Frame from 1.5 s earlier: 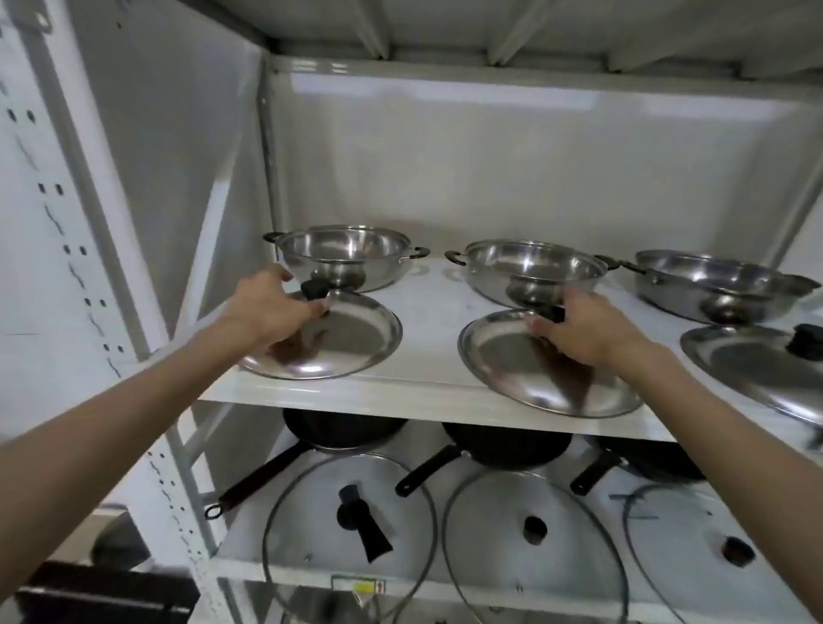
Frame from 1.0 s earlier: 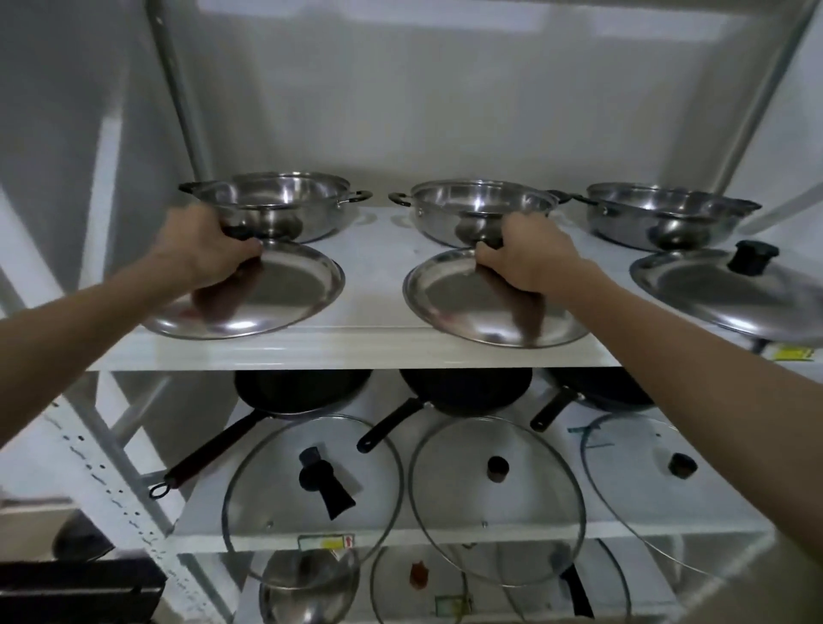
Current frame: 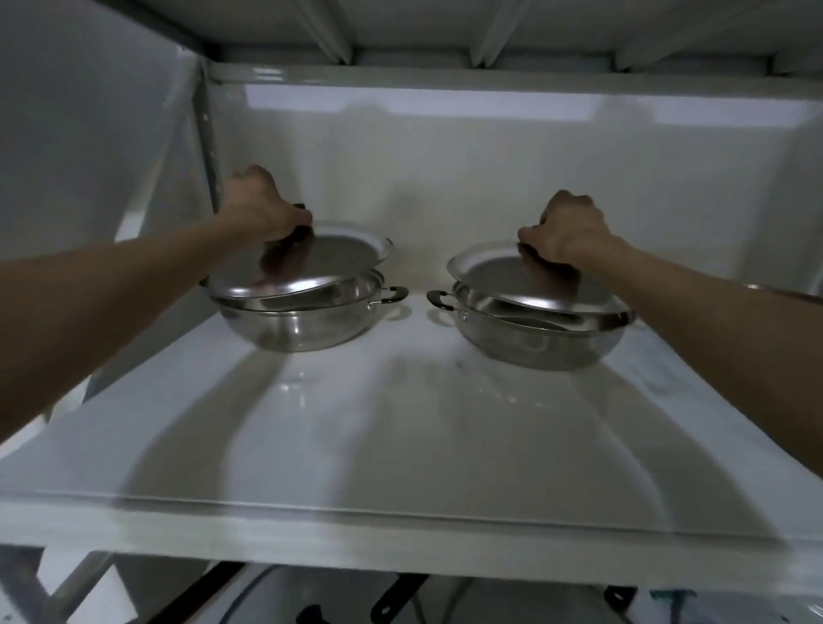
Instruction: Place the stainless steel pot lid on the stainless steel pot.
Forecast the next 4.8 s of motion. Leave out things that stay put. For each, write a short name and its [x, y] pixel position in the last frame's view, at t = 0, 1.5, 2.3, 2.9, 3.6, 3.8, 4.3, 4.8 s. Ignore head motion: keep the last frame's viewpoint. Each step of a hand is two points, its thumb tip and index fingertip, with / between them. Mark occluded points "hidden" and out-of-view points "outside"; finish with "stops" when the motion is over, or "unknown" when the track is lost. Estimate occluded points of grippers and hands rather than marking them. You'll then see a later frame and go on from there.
stainless steel lid with black knob: [301, 260] [301, 284] hidden hidden hidden hidden [457, 280] hidden
stainless steel lid with black knob: [540, 277] [537, 298] [564, 303] stops
stainless steel lid with black knob: outside outside outside outside outside [821, 314] [807, 324] [780, 323]
stainless steel two-handled pot: [784, 292] [784, 292] [784, 292] [794, 331] [807, 360] [799, 370] [799, 374] [791, 370]
left hand: [302, 211]/[267, 202] [323, 248]/[286, 256] [731, 293]/[719, 261] [693, 319]/[679, 313] [685, 329]/[684, 334] [670, 330]/[672, 337] [698, 330]/[675, 329] [700, 328]/[676, 319]
right hand: [523, 231]/[548, 232] [523, 250]/[548, 251] outside outside [817, 231]/outside [777, 260]/[793, 253] [778, 274]/[799, 273] [783, 270]/[793, 268]

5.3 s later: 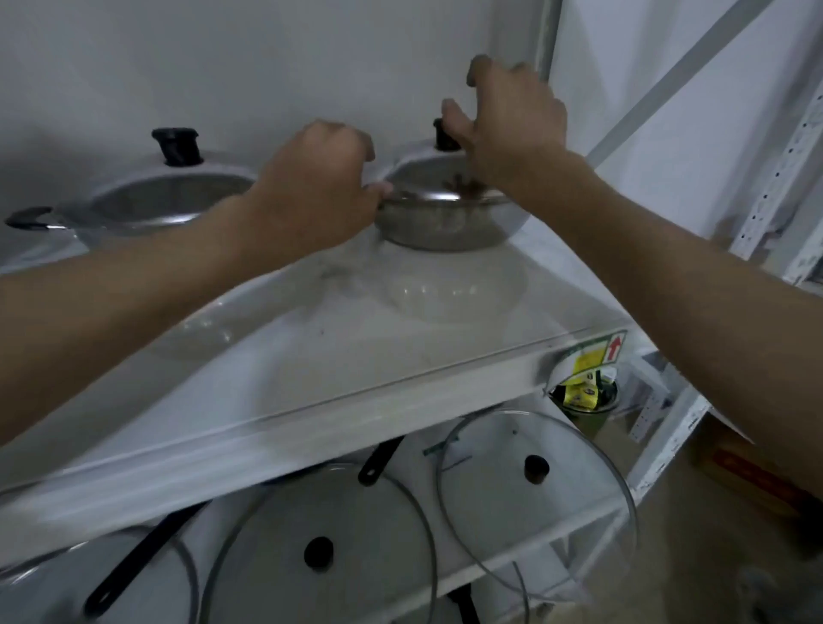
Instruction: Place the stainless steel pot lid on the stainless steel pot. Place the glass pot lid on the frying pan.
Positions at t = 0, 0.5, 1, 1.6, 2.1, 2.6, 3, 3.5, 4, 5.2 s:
glass lid with brown knob: [535, 499] [535, 499] [535, 499] [536, 496] [551, 507] [521, 450] [485, 407] [479, 410] [476, 409] [461, 428]
black frying pan: hidden hidden [459, 429] [462, 390] [463, 392] [464, 408] [476, 433] [484, 440] [481, 436] [456, 449]
left hand: [384, 177]/[358, 149] [469, 607]/[487, 584] [403, 495]/[395, 466] [412, 444]/[389, 450] [417, 470]/[410, 471] [444, 497]/[441, 505] [489, 556]/[494, 557] [490, 558]/[495, 557] [492, 556]/[495, 557] [182, 544]/[180, 531]
right hand: [455, 92]/[480, 81] [525, 338]/[533, 384] [508, 472]/[530, 449] [524, 457]/[538, 462] [542, 463]/[560, 472] [525, 408]/[535, 413] [472, 369]/[487, 365] [465, 374]/[477, 370] [463, 371]/[473, 371] [283, 569]/[308, 540]

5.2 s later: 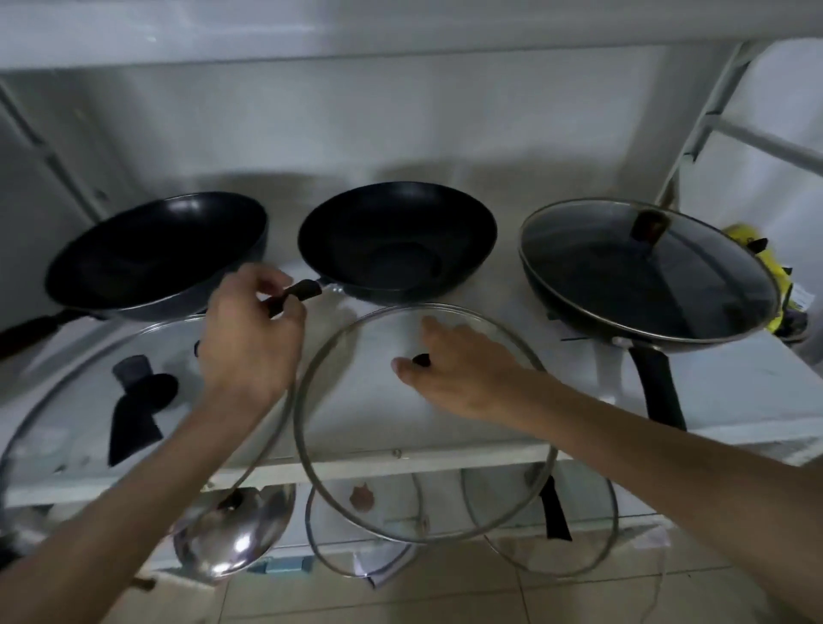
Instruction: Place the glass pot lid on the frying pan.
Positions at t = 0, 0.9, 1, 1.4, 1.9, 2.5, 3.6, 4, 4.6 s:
glass lid with brown knob: [424, 419] [415, 449] [413, 459] [378, 401] [331, 259] [369, 279] [368, 273] [330, 266] [109, 301]
black wok with black handle: [397, 241] [387, 245] [385, 244] [375, 242] [362, 274] [364, 295] [365, 289] [373, 273] [81, 324]
left hand: [291, 296]/[289, 284] [304, 308]/[277, 331] [306, 314]/[286, 331] [317, 323]/[303, 337] [352, 380]/[345, 405] [363, 404]/[361, 431] [361, 383]/[370, 406] [377, 344]/[392, 370] outside
right hand: [395, 358]/[421, 345] [408, 375]/[423, 379] [408, 377]/[429, 387] [395, 293]/[431, 322] [339, 180]/[363, 191] [363, 224]/[386, 217] [364, 222]/[391, 211] [305, 229]/[322, 207] [81, 391]/[116, 389]

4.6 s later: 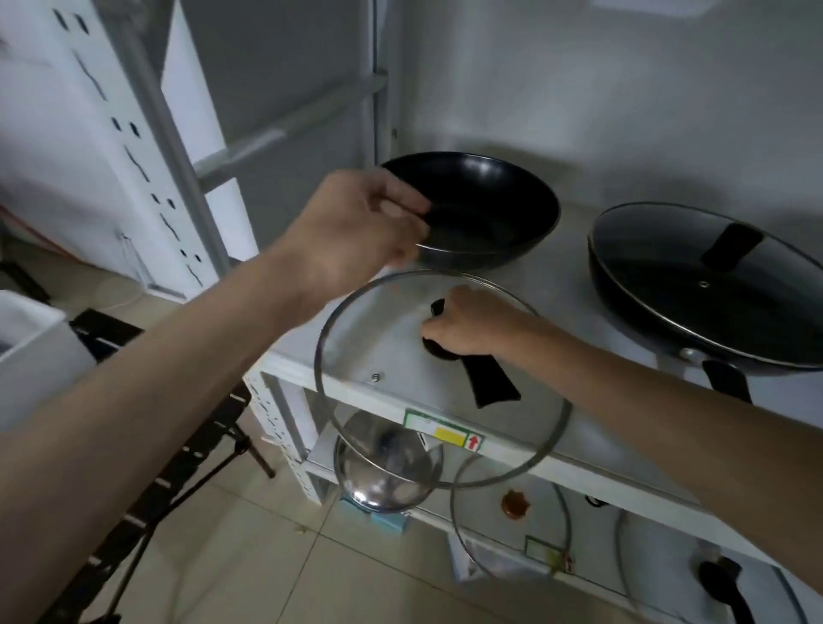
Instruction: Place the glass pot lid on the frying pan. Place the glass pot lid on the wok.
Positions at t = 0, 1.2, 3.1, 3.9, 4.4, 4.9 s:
glass lid with black stand handle: [442, 377] [509, 402] [433, 241] [442, 221] [442, 221] hidden
black wok with wooden handle: [471, 208] [448, 202] [433, 257] [439, 236] [459, 240] [459, 240]
left hand: [420, 238]/[430, 225] [367, 278]/[362, 296] [390, 361]/[371, 378] [425, 332]/[403, 357] unknown
right hand: [426, 321]/[444, 329] [505, 308]/[530, 313] [435, 177]/[446, 179] [497, 280]/[507, 256] unknown

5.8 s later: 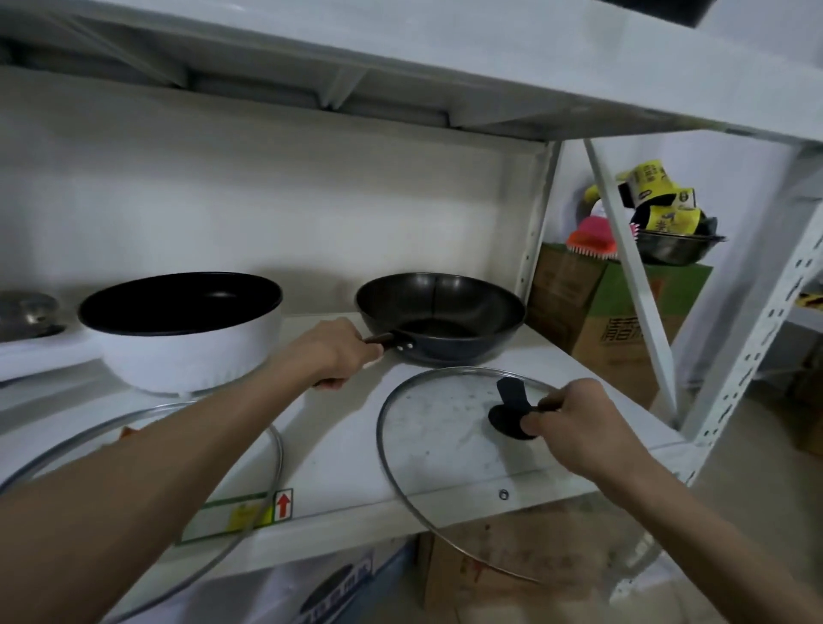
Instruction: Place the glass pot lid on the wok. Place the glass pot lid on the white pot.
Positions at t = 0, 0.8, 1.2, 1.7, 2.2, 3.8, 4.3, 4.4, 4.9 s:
glass lid with black stand handle: [508, 470] [486, 322] [448, 305] [434, 314] [439, 313] [367, 302] stops
small dark wok: [440, 316] [441, 318] [444, 324] [436, 325] [440, 324] [387, 343] stops
glass lid with crown knob: [141, 495] [141, 495] [141, 495] [141, 495] [141, 495] [110, 516] [91, 542] [55, 546] [50, 288]
white pot with long handle: [183, 331] [183, 331] [183, 331] [183, 331] [183, 331] [183, 331] [175, 329] [172, 331] [131, 341]
left hand: [379, 345]/[354, 372] [389, 355]/[369, 378] [401, 375]/[382, 390] [403, 364]/[382, 379] [404, 363]/[383, 376] [37, 316]/outside [44, 348]/[1, 389] [43, 349]/outside [42, 381]/[26, 422]
right hand: [519, 418]/[546, 434] [501, 259]/[517, 272] [450, 249]/[466, 249] [436, 266]/[447, 265] [446, 273]/[451, 268] [71, 442]/[143, 448] [82, 459]/[127, 463] [47, 457]/[106, 460] [56, 220]/[119, 238]

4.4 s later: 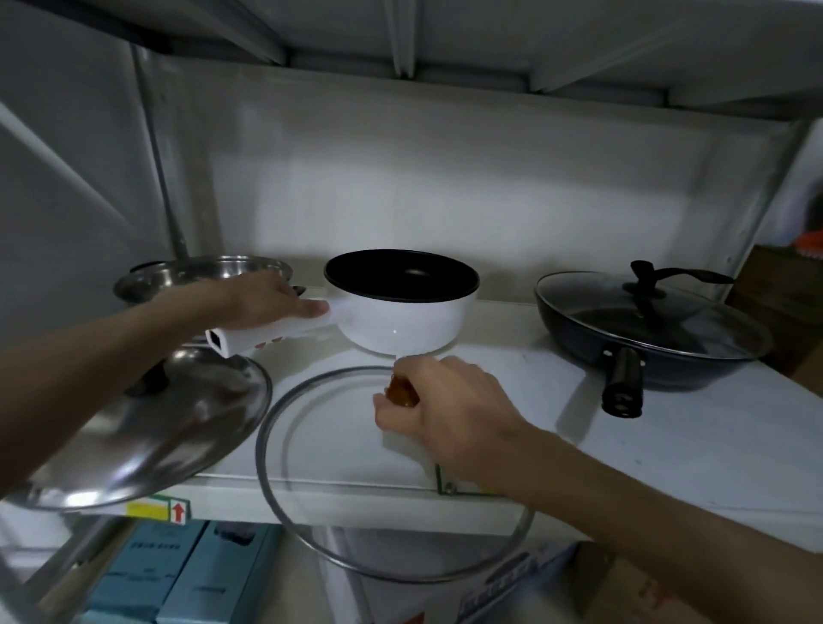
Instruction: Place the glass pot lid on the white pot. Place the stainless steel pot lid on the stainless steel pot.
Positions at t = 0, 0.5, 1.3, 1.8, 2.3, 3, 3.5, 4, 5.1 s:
glass lid with crown knob: [393, 471] [395, 252] [418, 278] [416, 278] [360, 273] stops
stainless steel lid with black knob: [144, 427] [144, 427] [144, 427] [144, 427] [144, 427] [170, 439] [138, 423] [225, 270] [208, 300]
stainless steel two-handled pot: [199, 278] [199, 278] [199, 278] [199, 278] [199, 278] [199, 278] [197, 282] [150, 325] [184, 335]
left hand: [327, 303]/[290, 329] [348, 330]/[326, 362] [426, 332]/[396, 345] [431, 325]/[399, 337] [368, 319]/[362, 341] [99, 279]/[101, 297] [124, 285]/[115, 290] [111, 295]/[97, 308] [58, 310]/[53, 313]
right hand: [373, 394]/[405, 406] [377, 193]/[412, 212] [411, 246]/[429, 236] [411, 243]/[427, 236] [304, 240]/[321, 223] [73, 361]/[141, 356] [72, 332]/[114, 329] [118, 215]/[166, 231] [173, 250]/[182, 255]

